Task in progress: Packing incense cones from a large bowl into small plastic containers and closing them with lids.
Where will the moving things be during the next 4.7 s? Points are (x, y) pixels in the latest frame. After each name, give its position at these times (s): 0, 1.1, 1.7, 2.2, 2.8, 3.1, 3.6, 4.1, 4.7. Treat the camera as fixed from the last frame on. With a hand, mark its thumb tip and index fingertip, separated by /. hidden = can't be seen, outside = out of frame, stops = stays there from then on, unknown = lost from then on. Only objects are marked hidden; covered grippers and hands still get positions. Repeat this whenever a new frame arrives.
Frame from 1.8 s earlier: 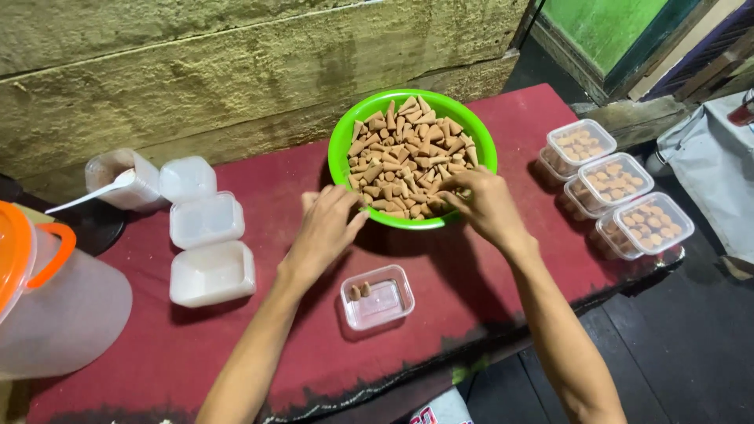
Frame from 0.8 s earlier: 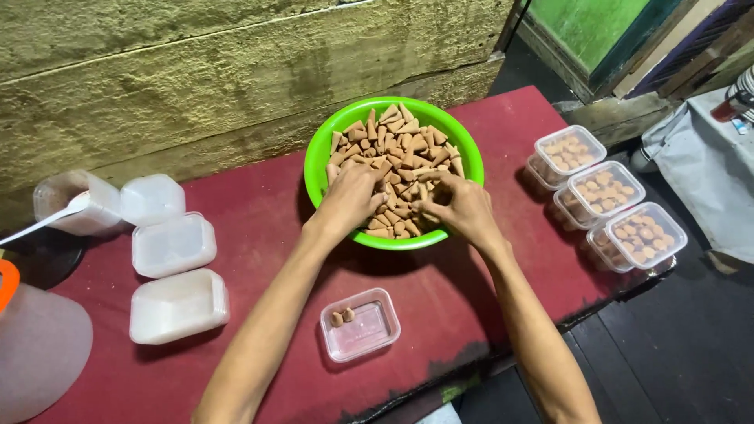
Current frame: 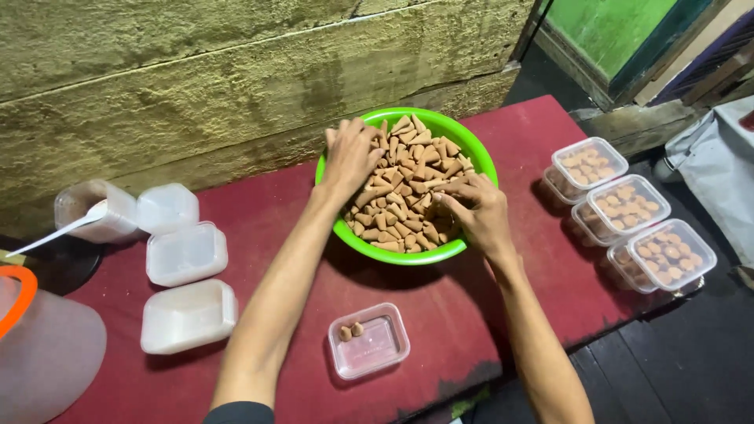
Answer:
brown incense cone: hidden (387, 219) (370, 327) hidden hidden hidden (368, 324) stops
brown incense cone: hidden (444, 222) (385, 329) hidden hidden hidden (379, 320) stops
left hand: (380, 156)/(377, 144) (388, 226)/(388, 206) (361, 340)/(362, 333) (363, 337)/(357, 332) (364, 335)/(361, 325) (364, 332)/(360, 324) (351, 340)/(346, 327) (343, 335)/(339, 321) (353, 188)/(353, 181)
right hand: (436, 199)/(437, 189) (439, 236)/(438, 218) (386, 343)/(382, 337) (379, 331)/(385, 336) (379, 323)/(382, 330) (381, 323)/(382, 329) (381, 322)/(388, 326) (399, 311)/(399, 310) (424, 169)/(425, 167)

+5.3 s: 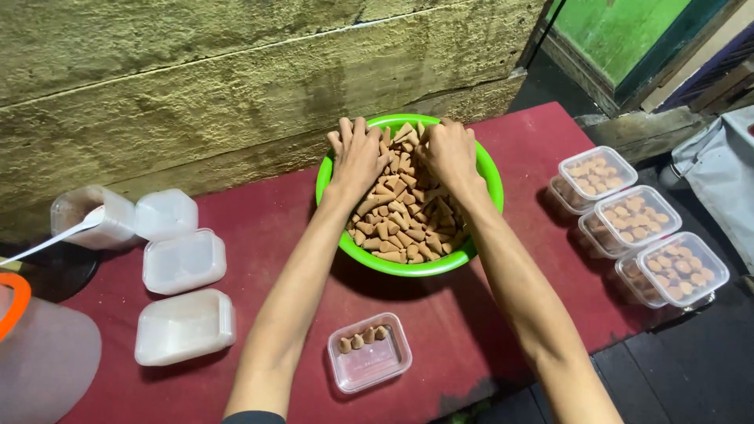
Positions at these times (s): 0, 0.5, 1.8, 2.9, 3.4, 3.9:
brown incense cone: hidden (431, 143) (380, 361) hidden hidden hidden
left hand: (386, 155)/(378, 144) (398, 145)/(388, 142) (341, 368)/(339, 358) (341, 368)/(336, 361) (338, 368)/(329, 359) (336, 365)/(326, 355)
right hand: (422, 148)/(427, 146) (435, 151)/(436, 142) (380, 361)/(376, 348) (357, 369)/(364, 363) (354, 365)/(359, 357) (362, 372)/(360, 361)

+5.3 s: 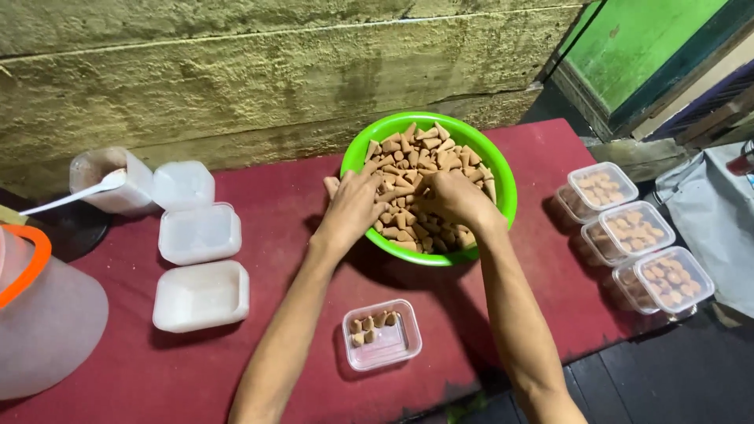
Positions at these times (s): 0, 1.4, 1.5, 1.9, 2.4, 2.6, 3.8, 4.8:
left hand: (388, 207)/(382, 195) (401, 199)/(403, 185) (403, 200)/(404, 191) (402, 204)/(401, 189) (378, 175)/(385, 147) (382, 174)/(389, 149) (382, 336)/(384, 330) (383, 346)/(380, 334)
right hand: (418, 208)/(419, 197) (439, 209)/(456, 173) (439, 205)/(450, 196) (441, 183)/(435, 175) (409, 188)/(413, 177) (415, 189)/(414, 181) (403, 342)/(405, 338) (403, 338)/(403, 332)

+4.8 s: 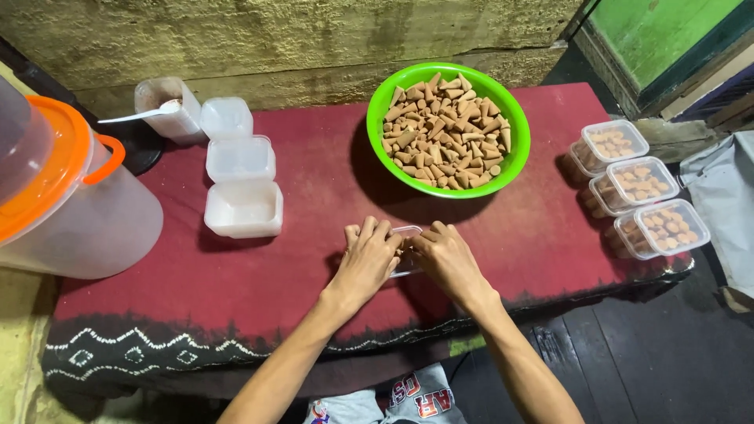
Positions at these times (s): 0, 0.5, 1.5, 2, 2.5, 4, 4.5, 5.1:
brown incense cone: hidden hidden hidden hidden hidden hidden (477, 114) (493, 149)
left hand: (396, 264)/(394, 252) (381, 255)/(381, 236) (389, 264)/(387, 251) (390, 265)/(391, 251) (389, 194)/(389, 184) (432, 133)/(436, 102) (431, 132)/(435, 123) (404, 153)/(405, 149)
right hand: (414, 258)/(414, 251) (416, 250)/(418, 245) (414, 263)/(417, 258) (413, 266)/(414, 257) (462, 169)/(464, 158) (458, 143)/(459, 134) (474, 117)/(476, 108) (489, 154)/(490, 147)

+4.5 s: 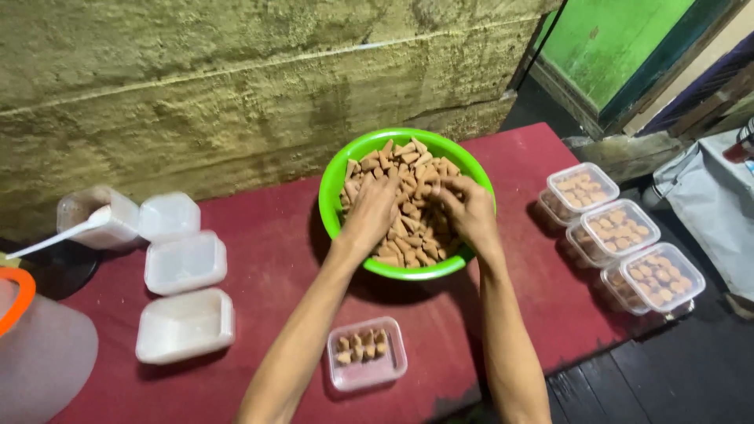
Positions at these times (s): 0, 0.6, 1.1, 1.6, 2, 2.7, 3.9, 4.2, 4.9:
brown incense cone: hidden (349, 247) (331, 385) hidden hidden hidden hidden (344, 376) (344, 376)
brown incense cone: (435, 186) (453, 226) (376, 357) (366, 365) hidden hidden hidden (358, 371) (358, 371)
left hand: (391, 206)/(395, 195) (357, 249)/(359, 242) (329, 387)/(332, 377) (346, 384)/(344, 382) (349, 375)/(344, 371) (346, 380)/(341, 372) (347, 373)/(337, 367) (328, 370)/(318, 360) (358, 247)/(354, 237)
right hand: (432, 189)/(433, 179) (451, 237)/(452, 227) (377, 375)/(374, 362) (359, 393)/(360, 384) (351, 386)/(355, 376) (347, 395)/(349, 388) (351, 393)/(355, 386) (360, 393)/(355, 381) (446, 241)/(441, 228)

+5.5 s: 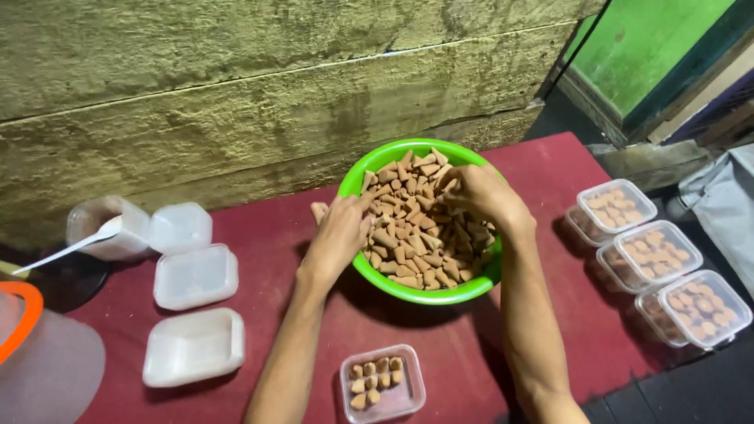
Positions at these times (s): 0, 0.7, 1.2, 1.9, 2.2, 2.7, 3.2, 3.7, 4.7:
brown incense cone: hidden hidden hidden hidden hidden hidden (405, 213) (343, 208) (380, 402)
left hand: (372, 223)/(375, 207) (380, 222)/(381, 222) (380, 228)/(380, 225) (383, 233)/(381, 227) (381, 219)/(385, 206) (393, 215)/(396, 204) (398, 217)/(393, 209) (331, 207)/(331, 202) (371, 400)/(375, 397)
right hand: (442, 199)/(439, 190) (421, 202)/(420, 201) (423, 219)/(419, 210) (457, 203)/(451, 193) (462, 201)/(453, 193) (466, 211)/(465, 207) (453, 212)/(453, 203) (385, 229)/(394, 219) (420, 411)/(408, 381)

